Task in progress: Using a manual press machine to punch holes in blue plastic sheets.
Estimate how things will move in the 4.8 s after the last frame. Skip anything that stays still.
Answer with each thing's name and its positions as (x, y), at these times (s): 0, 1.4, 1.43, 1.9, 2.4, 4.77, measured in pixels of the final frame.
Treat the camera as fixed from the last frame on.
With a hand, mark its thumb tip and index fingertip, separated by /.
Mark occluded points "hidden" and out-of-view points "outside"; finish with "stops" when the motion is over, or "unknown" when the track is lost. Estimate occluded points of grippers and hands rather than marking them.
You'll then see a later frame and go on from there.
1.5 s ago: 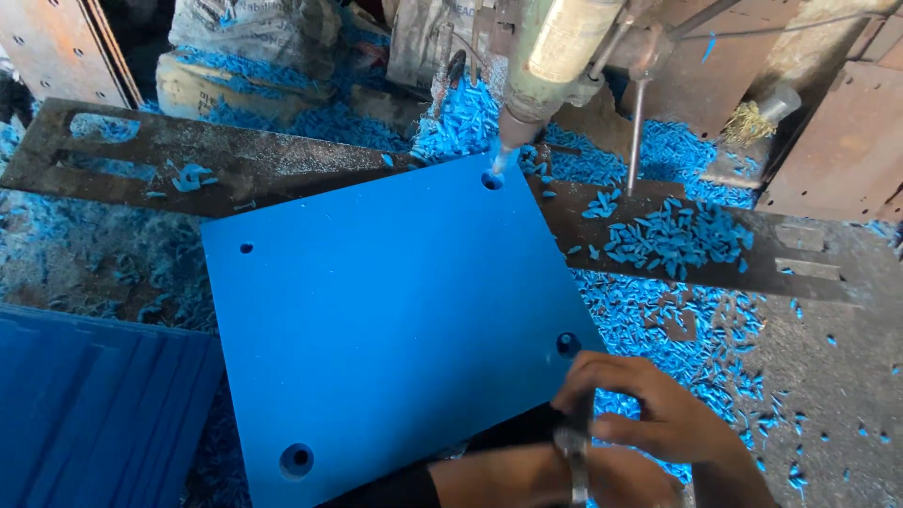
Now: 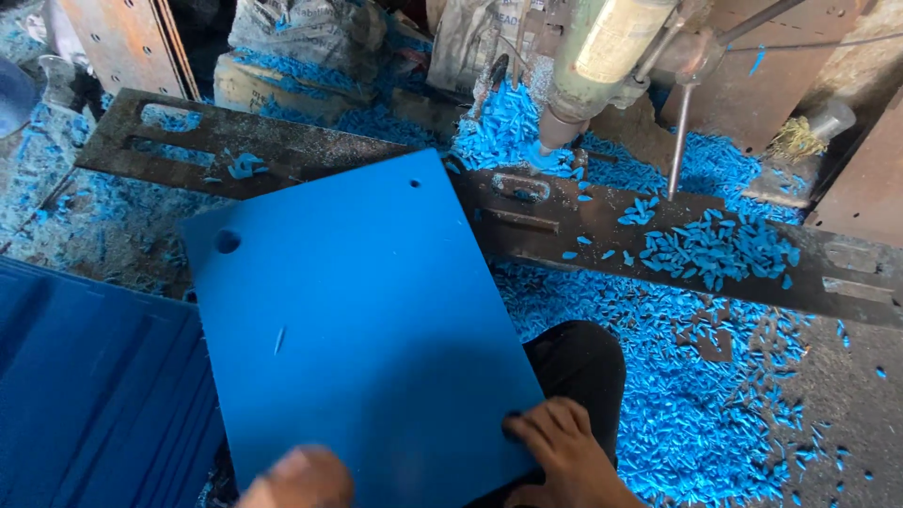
blue plastic sheet with corner holes: (360, 332) (440, 315) stops
left hand: (341, 491)/(332, 483) (324, 250)/(294, 225) (327, 248)/(297, 222) (494, 204)/(458, 144) (496, 205)/(451, 155) (505, 214)/(462, 153)
right hand: (516, 486)/(512, 423) (559, 486)/(568, 436) (555, 486)/(567, 435) (679, 322)/(704, 307) outside (860, 13)/outside

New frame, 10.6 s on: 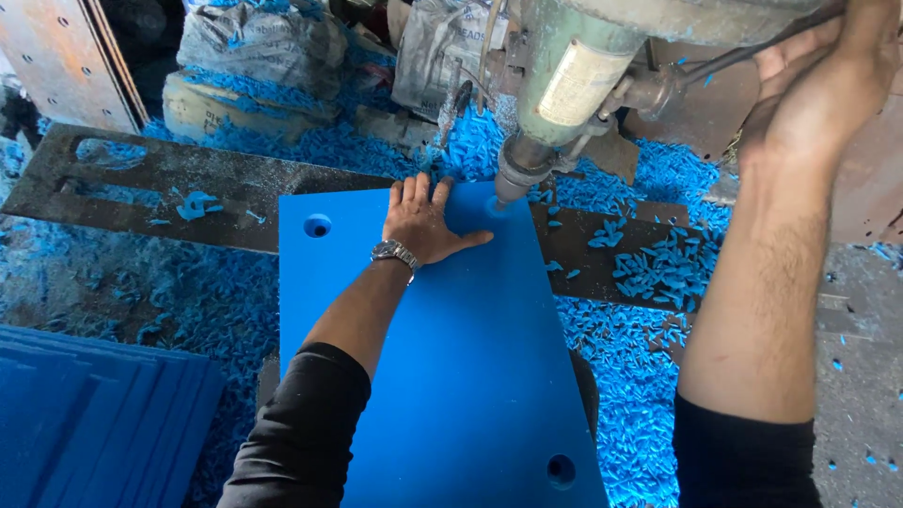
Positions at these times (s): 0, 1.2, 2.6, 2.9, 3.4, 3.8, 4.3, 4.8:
metal drill press feed handle: (689, 75) (692, 84) (692, 88) (693, 87) (699, 90) stops
right hand: (877, 2)/(835, 36) (879, 18)/(821, 57) (875, 35)/(819, 50) (860, 49)/(814, 62) (859, 70)/(806, 84) (859, 73)/(810, 74) (848, 99)/(796, 112) (848, 99)/(797, 103)

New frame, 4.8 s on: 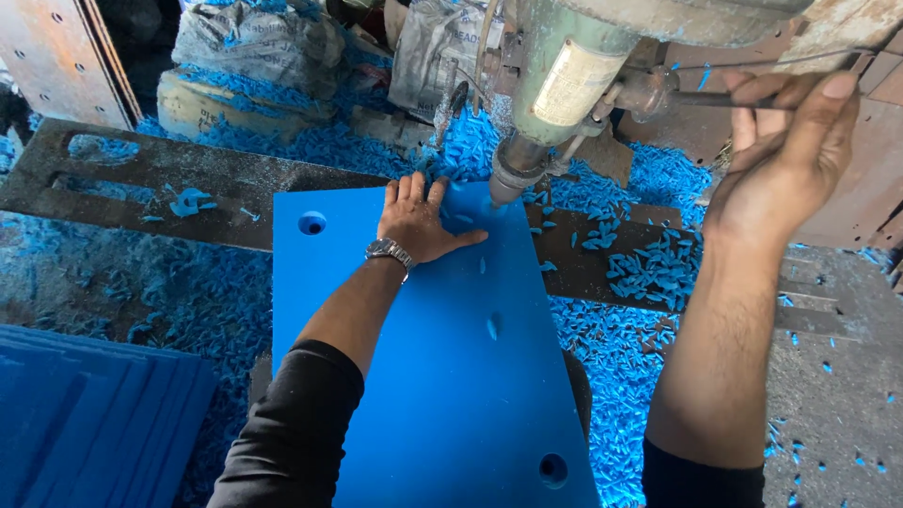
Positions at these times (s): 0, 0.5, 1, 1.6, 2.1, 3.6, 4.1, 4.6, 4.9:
metal drill press feed handle: (687, 97) (684, 105) (684, 106) (682, 107) (677, 112) (669, 122) (669, 116) (671, 123) (677, 120)
right hand: (835, 101)/(786, 105) (832, 108)/(780, 124) (828, 117)/(776, 134) (818, 129)/(767, 145) (811, 142)/(756, 160) (789, 173)/(736, 185) (786, 173)/(732, 190) (776, 184)/(723, 197) (787, 187)/(733, 197)

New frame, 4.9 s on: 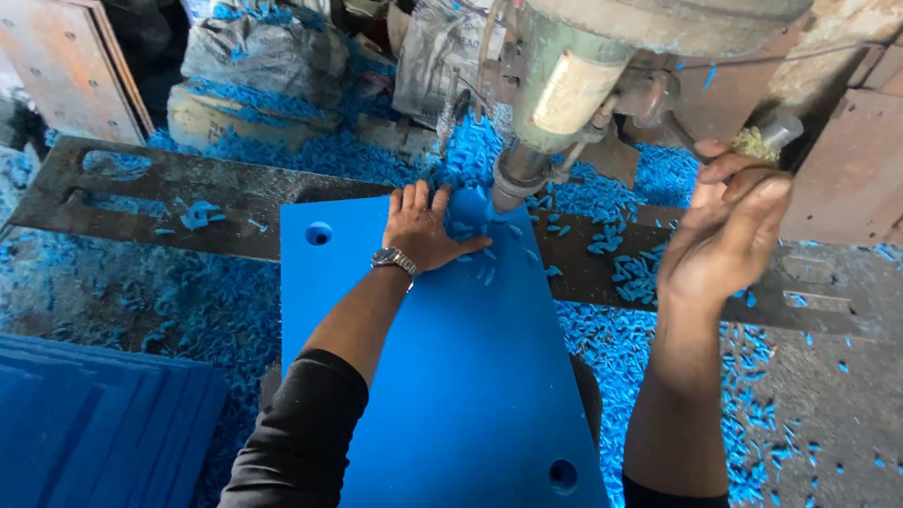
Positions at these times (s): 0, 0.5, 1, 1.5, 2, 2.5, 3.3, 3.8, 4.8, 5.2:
blue plastic sheet with corner holes: (429, 361) (429, 362) (433, 366) (430, 370) (411, 383) (415, 387) (410, 363) (415, 350) (431, 323) (445, 319)
metal drill press feed handle: (674, 127) (676, 110) (653, 123) (666, 102) stops
left hand: (486, 248)/(442, 185) (485, 247)/(441, 184) (488, 251)/(443, 187) (487, 258)/(446, 192) (542, 291)/(504, 239) (496, 485)/(494, 432) (296, 445)/(230, 401) (283, 337)/(283, 347) outside/(510, 480) (277, 473)/(272, 454)
right hand: (787, 191)/(733, 201) (822, 129)/(769, 147) (668, 78)/(631, 98) (565, 352)/(560, 344) (545, 425)/(536, 416) (561, 444)/(552, 434) (549, 386)/(556, 365) (537, 389)/(520, 385) (561, 408)/(528, 404) (556, 400)/(539, 393)

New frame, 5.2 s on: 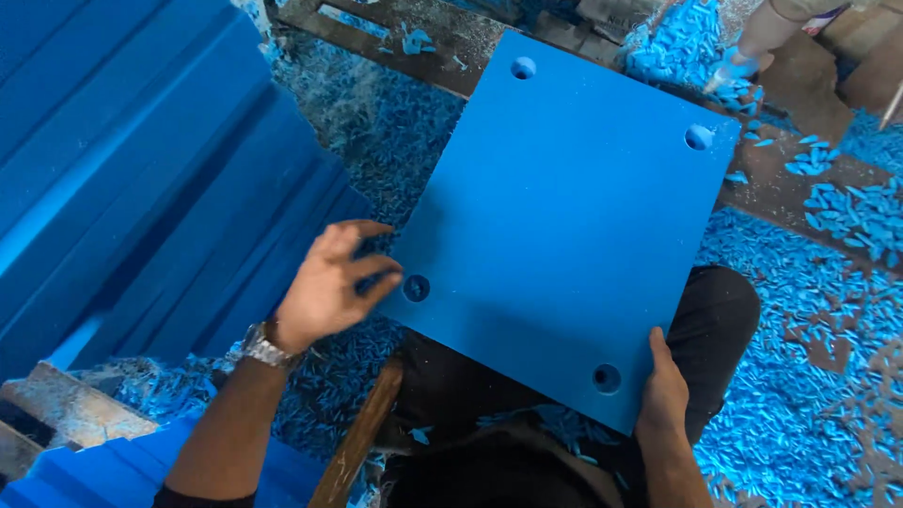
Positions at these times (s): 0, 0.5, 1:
blue plastic sheet with corner holes: (562, 226) (570, 227) (565, 244)
left hand: (397, 280)/(394, 266) (425, 300)/(404, 288) (422, 212)/(417, 207)
right hand: (657, 335)/(634, 328) (657, 337)/(636, 330) (643, 369)/(637, 361)

